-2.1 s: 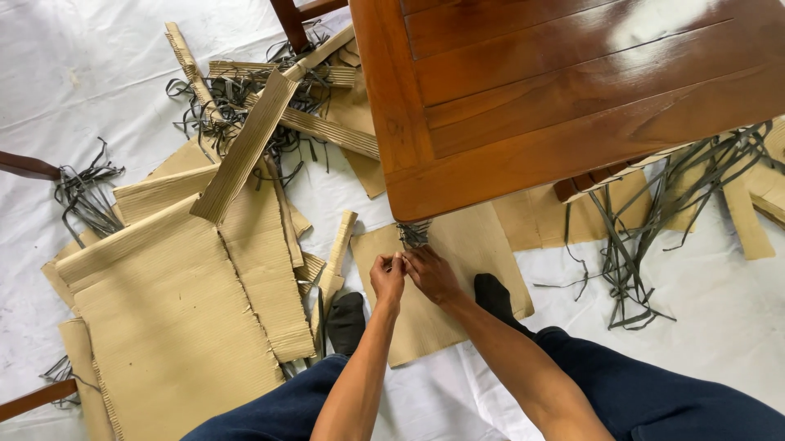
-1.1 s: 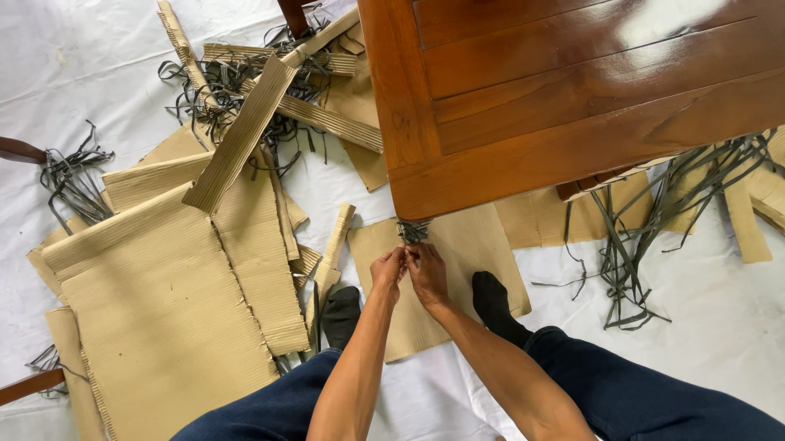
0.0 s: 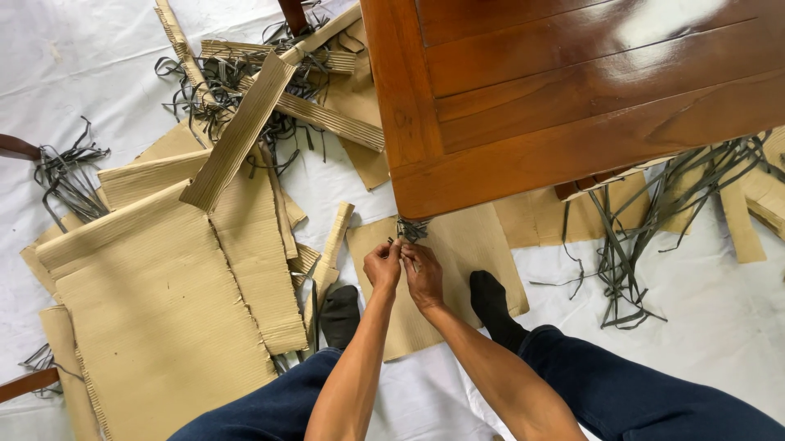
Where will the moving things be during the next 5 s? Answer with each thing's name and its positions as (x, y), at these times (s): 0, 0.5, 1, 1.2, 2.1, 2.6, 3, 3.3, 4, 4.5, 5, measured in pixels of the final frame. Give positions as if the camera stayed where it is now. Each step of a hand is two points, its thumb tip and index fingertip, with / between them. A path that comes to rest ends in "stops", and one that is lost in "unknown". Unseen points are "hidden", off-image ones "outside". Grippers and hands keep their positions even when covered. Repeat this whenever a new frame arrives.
left hand: (398, 242)/(398, 249) (387, 232)/(391, 240) (384, 232)/(386, 240) (383, 231)/(386, 237) (404, 240)/(400, 237) (403, 244)/(402, 243) (406, 246)/(405, 243) (407, 248)/(404, 244) (407, 248)/(405, 245) (408, 247)/(409, 249) (400, 243)/(402, 240)
right hand: (402, 254)/(403, 254) (425, 249)/(422, 251) (415, 247)/(412, 252) (418, 246)/(412, 249) (416, 246)/(415, 249) (409, 251)/(404, 252) (406, 255)/(405, 254) (410, 252)/(425, 244) (416, 248)/(418, 249) (412, 247)/(414, 249) (407, 246)/(409, 247)

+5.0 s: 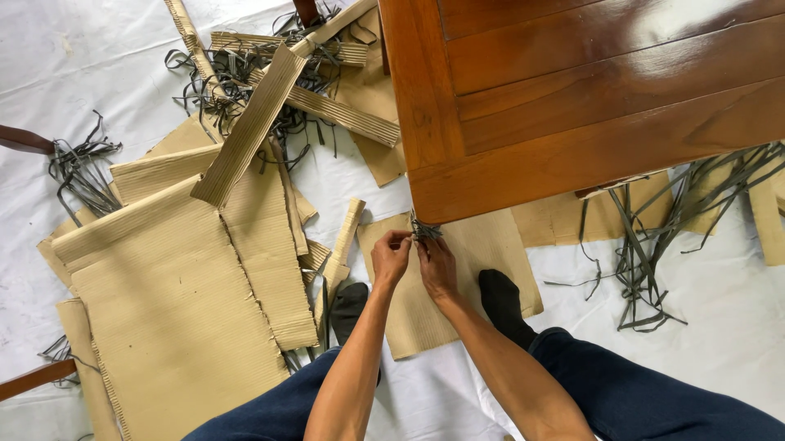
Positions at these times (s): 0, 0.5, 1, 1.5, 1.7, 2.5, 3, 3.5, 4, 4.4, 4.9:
glossy wooden chair: (581, 45) (581, 45) (581, 45) (581, 45) (581, 45) (605, 15) (565, 13) (567, 54) (558, 66) (564, 88) (575, 134)
black rubber tie strip: (423, 232) (423, 233) (421, 231) (433, 246) stops
left hand: (408, 240)/(410, 236) (411, 243)/(411, 239) (407, 235)/(407, 234) (396, 217)/(394, 214) (396, 194)/(405, 192) (385, 105)/(355, 94) outside outside outside outside outside
right hand: (416, 243)/(418, 243) (417, 241)/(419, 244) (429, 240)/(424, 246) (501, 229)/(496, 234) (578, 218)/(568, 219) (749, 133)/(702, 137) (736, 137)/(693, 152) (777, 161)/(744, 156) (760, 188)/(724, 175) outside/(761, 175) outside

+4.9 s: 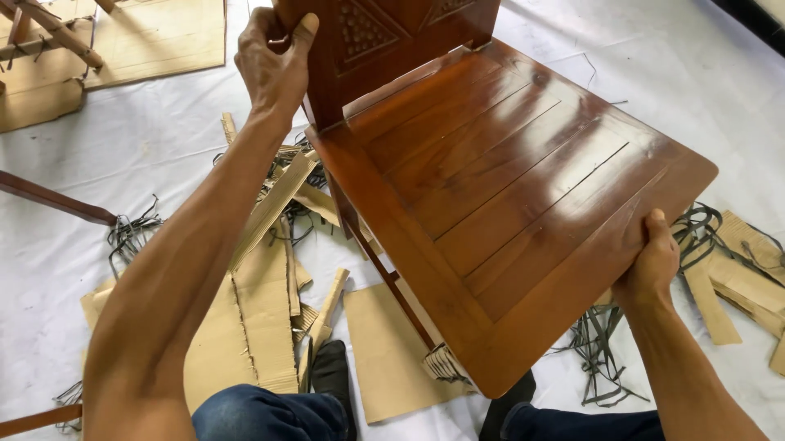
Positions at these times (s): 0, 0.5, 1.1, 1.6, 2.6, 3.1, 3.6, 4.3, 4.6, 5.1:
glossy wooden chair: (485, 184) (502, 194) (510, 196) (491, 187) (447, 148) (441, 153) (437, 135) (435, 115) (441, 132) (441, 132)
narrow folded cardboard strip: (323, 321) (323, 321) (323, 321) (323, 321) (323, 321) (323, 321) (323, 321) (317, 281) (303, 255) (361, 307)
left hand: (319, 24)/(296, 26) (306, 46)/(275, 38) (308, 82)/(278, 90) (280, 92)/(262, 109) (290, 113)/(290, 136) (275, 146)/(264, 166) (308, 154)/(285, 150) (335, 302)/(332, 301) (321, 282)/(319, 275) (384, 304)/(380, 291)
right hand: (661, 219)/(639, 213) (678, 201)/(658, 194) (688, 171)/(670, 173) (662, 153)/(654, 166) (568, 71)/(559, 86) (553, 73)/(551, 93) (508, 124)/(513, 102) (419, 181)/(422, 162) (418, 183)/(420, 167) (404, 329)/(404, 307)

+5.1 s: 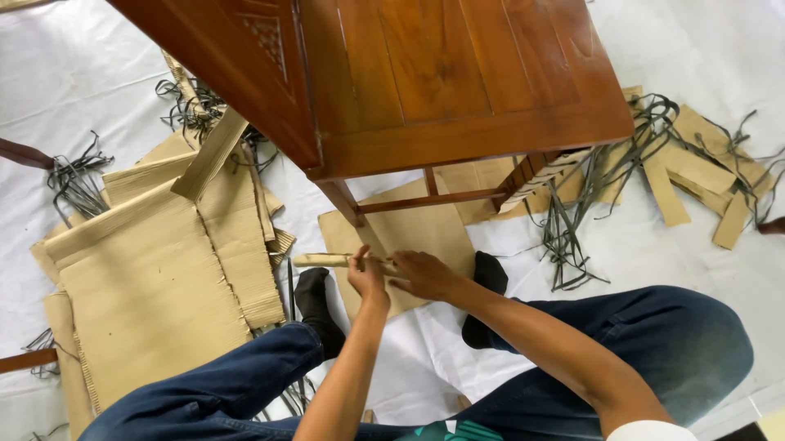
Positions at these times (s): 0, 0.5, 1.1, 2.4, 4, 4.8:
narrow folded cardboard strip: (347, 261) (401, 225) (421, 215) (429, 201) (434, 218) (434, 218)
tangled bunch of black strips: hidden hidden hidden hidden (252, 170) (340, 292)
left hand: (372, 255)/(367, 243) (393, 243)/(375, 224) (403, 246)/(366, 239) (351, 264)/(343, 241) (266, 198)/(261, 193) (370, 304)/(366, 304)
right hand: (393, 279)/(392, 257) (451, 240)/(448, 230) (469, 207)/(466, 201) (440, 217)/(428, 191) (354, 194)/(337, 170) (376, 280)/(369, 265)

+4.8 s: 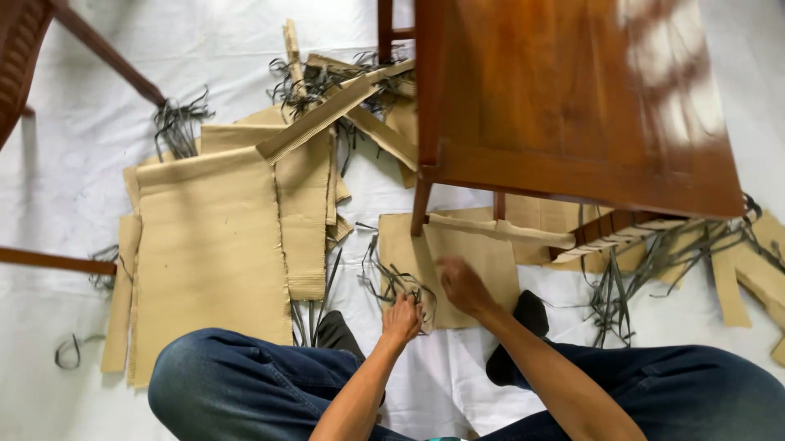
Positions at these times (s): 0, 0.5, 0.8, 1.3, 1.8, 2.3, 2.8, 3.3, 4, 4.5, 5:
narrow folded cardboard strip: (500, 229) (500, 229) (500, 229) (500, 229) (507, 246) (512, 249) (518, 253) (521, 248) (527, 241) (531, 232) (539, 229)
tangled bunch of black strips: (395, 284) (429, 293) (431, 297) (431, 301) (454, 287) stops
black rubber tie strip: hidden hidden (450, 299) (482, 286) (471, 279) (475, 273) (474, 276) (478, 275) (490, 244) (487, 245) (479, 251)
left hand: (420, 304)/(414, 303) (425, 291)/(422, 303) (414, 283)/(418, 296) (409, 290)/(398, 278) (475, 254)/(482, 240) (470, 248)/(480, 246) (475, 243)/(475, 242) (474, 240)/(473, 242) (482, 249)/(482, 250) (483, 249)/(484, 251) (475, 242)/(476, 247)
right hand: (443, 278)/(440, 263) (440, 301)/(437, 299) (455, 289)/(449, 299) (487, 280)/(480, 286) (479, 267)/(472, 265) (488, 242)/(483, 255) (490, 245)/(487, 256) (486, 253)/(479, 261) (494, 232)/(495, 242) (505, 234)/(504, 238) (476, 272)/(486, 249)

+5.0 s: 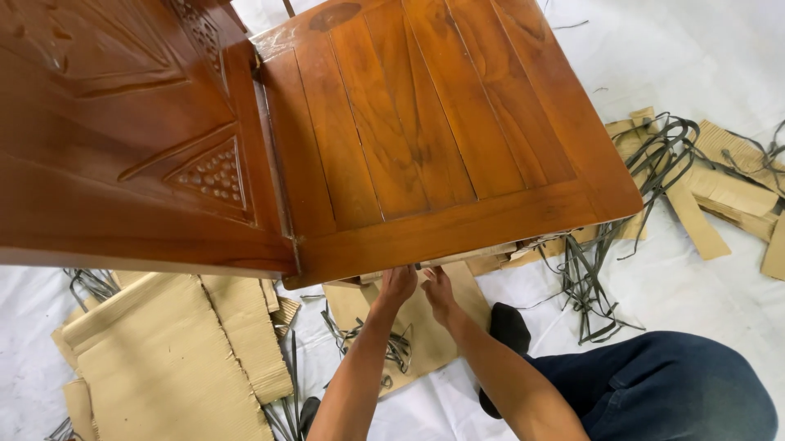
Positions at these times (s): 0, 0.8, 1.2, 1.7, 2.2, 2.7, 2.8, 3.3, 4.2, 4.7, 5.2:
narrow folded cardboard strip: (435, 261) (440, 260) (443, 259) (443, 259) (418, 287) stops
left hand: (409, 261)/(411, 267) (410, 263)/(412, 258) (412, 257)/(412, 253) (410, 259)/(407, 256) (415, 282)/(413, 282) (408, 273)/(409, 271) (406, 272)/(407, 270) (418, 278)/(409, 276) (420, 270)/(417, 271) (412, 265)/(415, 272) (413, 280)/(414, 287)
right hand: (423, 289)/(428, 258) (421, 284)/(414, 294) (418, 276)/(412, 282) (424, 284)/(421, 283) (420, 276)/(420, 274) (416, 269)/(411, 265) (416, 266)/(412, 265) (420, 255)/(425, 261) (421, 268)/(423, 267) (420, 265)/(424, 267) (428, 256)/(432, 256)

